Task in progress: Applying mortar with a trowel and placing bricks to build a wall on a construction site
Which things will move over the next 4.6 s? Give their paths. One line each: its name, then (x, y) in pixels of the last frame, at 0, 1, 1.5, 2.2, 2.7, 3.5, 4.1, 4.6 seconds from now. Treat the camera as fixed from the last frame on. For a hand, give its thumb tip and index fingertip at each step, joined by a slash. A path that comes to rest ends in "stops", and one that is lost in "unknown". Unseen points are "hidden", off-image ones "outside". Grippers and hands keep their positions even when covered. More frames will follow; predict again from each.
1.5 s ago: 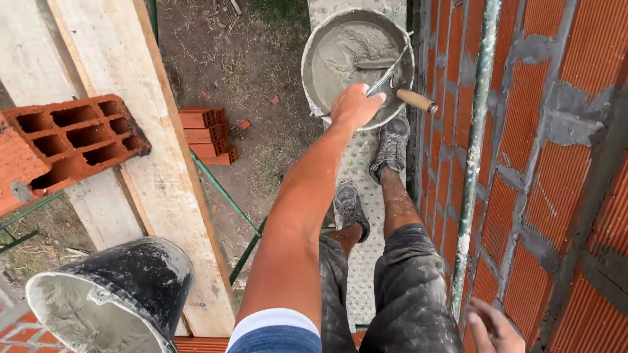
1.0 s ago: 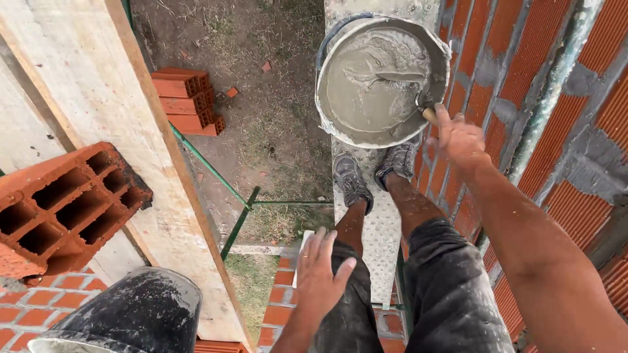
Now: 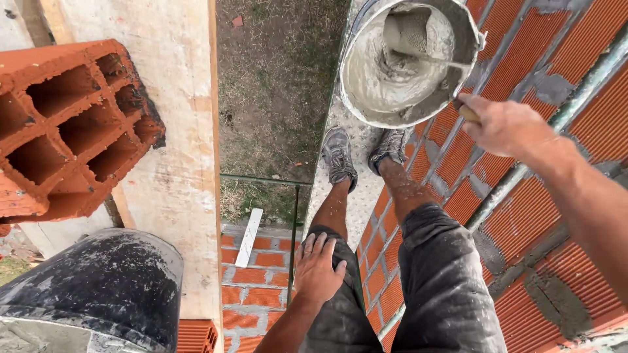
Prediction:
steel trowel with wooden handle: (437, 59) (396, 92) (414, 74) (407, 108) (382, 110) (446, 66) (440, 46) (421, 80)
left hand: (344, 262)/(334, 240) (357, 271)/(347, 250) (360, 271)/(350, 250) (358, 275)/(348, 253) (349, 266)/(339, 246) (352, 265)/(344, 245) (360, 269)/(350, 248) (362, 270)/(352, 249)
right hand: (466, 121)/(463, 97) (434, 134)/(412, 106) (431, 110)/(419, 78) (403, 155)/(407, 125) (398, 145)/(395, 123) (467, 125)/(466, 89) (471, 51)/(488, 63) (459, 124)/(454, 93)

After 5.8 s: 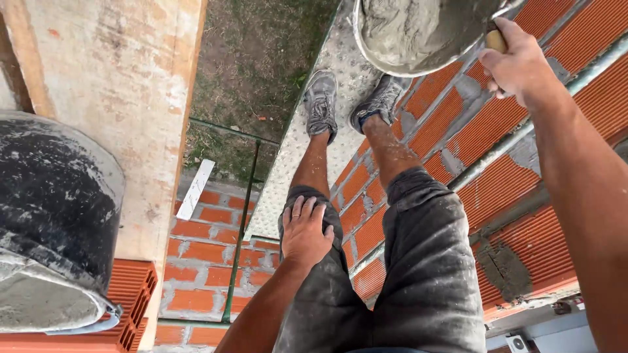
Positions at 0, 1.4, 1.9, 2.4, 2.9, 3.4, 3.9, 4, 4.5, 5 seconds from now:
steel trowel with wooden handle: (481, 24) (413, 54) (584, 146) outside outside (485, 34) (382, 40) (381, 41) (530, 109) outside
left hand: (330, 227)/(322, 207) (315, 220)/(309, 196) (326, 208)/(323, 182) (342, 198)/(341, 175) (345, 204)/(345, 178) (317, 225)/(313, 202) (311, 229)/(308, 208) (310, 228)/(307, 208) (310, 221)/(309, 197) (329, 219)/(331, 195)
right hand: (482, 56)/(500, 19) (415, 79)/(409, 98) (581, 203)/(556, 219) outside outside (443, 88)/(446, 88) (376, 55)/(375, 70) (378, 51)/(373, 66) (504, 167)/(494, 175) outside

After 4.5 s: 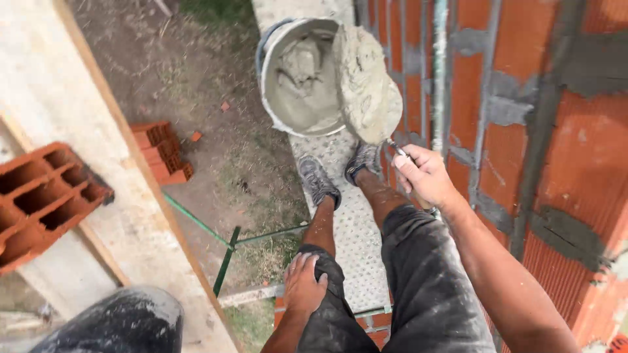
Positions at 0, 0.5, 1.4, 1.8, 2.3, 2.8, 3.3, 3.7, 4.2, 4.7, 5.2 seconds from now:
steel trowel with wooden handle: (378, 113) outside (363, 76) (330, 106) (327, 109) (563, 185) outside outside outside outside outside
left hand: (324, 276)/(316, 256) (337, 267)/(331, 246) (332, 282)/(324, 262) (331, 285)/(322, 266) (326, 281)/(320, 260) (330, 272)/(326, 248) (341, 280)/(327, 251) (364, 297)/(347, 272) (357, 332)/(336, 312) (372, 350)/(350, 331) (359, 345)/(335, 326)
right hand: (395, 159)/(398, 169) outside (368, 96)/(382, 96) (342, 106)/(354, 107) (345, 130)/(362, 138) (583, 262)/(555, 254) outside outside outside outside outside

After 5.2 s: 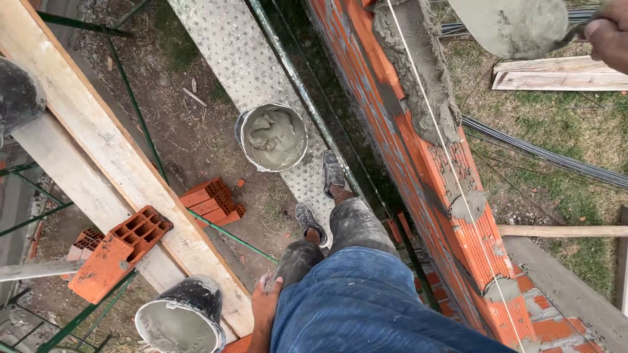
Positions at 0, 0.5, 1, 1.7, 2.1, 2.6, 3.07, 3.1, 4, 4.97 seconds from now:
steel trowel with wooden handle: (530, 24) (458, 120) (561, 173) (387, 86) (426, 213) (374, 76) (396, 102) (399, 107) (418, 172) (287, 151)
left hand: (280, 279)/(273, 273) (272, 274)/(267, 269) (279, 257)/(272, 248) (262, 283)/(259, 276) (265, 272)/(262, 264) (264, 265)/(261, 256) (268, 261)/(265, 252) (268, 261)/(265, 251) (273, 271)/(269, 263) outside
right hand: (589, 22)/(579, 34) (504, 121)/(498, 137) (553, 238)/(555, 238) (375, 136)/(377, 150) (417, 254)/(418, 269) (380, 126)/(378, 131) (402, 142)/(398, 145) (405, 147)/(401, 150) (391, 236)/(384, 229) (271, 238)/(271, 226)

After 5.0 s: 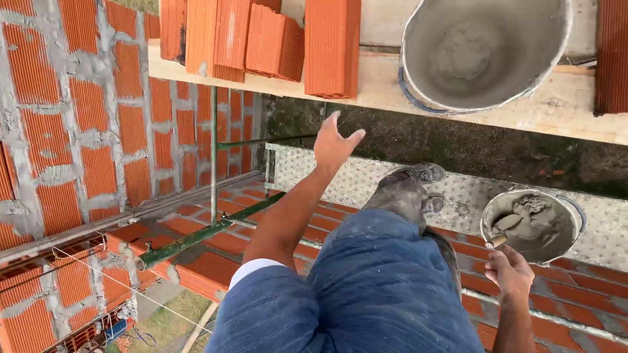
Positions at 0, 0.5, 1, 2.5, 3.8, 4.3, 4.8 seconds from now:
ribbed orange hollow brick: (332, 47) (337, 25) (340, 82) outside outside outside outside
left hand: (363, 131)/(338, 111) (356, 17)/outside (347, 94)/(316, 50) outside unknown

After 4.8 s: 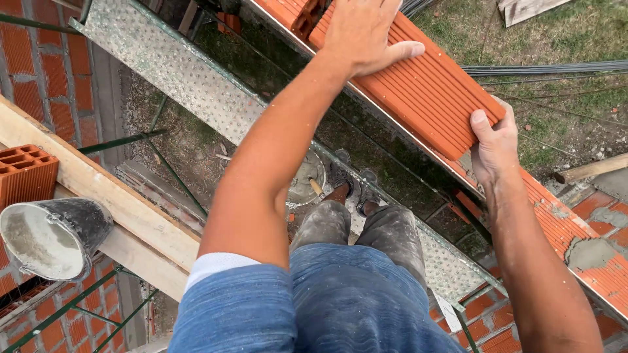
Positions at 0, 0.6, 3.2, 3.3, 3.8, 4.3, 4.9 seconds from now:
ribbed orange hollow brick: (417, 83) (419, 83) (416, 68) (409, 62) (417, 66) stops
right hand: (479, 112)/(488, 98) (477, 86)/(475, 95) (424, 84)/(457, 42) (426, 86)/(453, 45) (507, 119)/(525, 81) (355, 218)/(360, 212) (334, 203)/(337, 198)

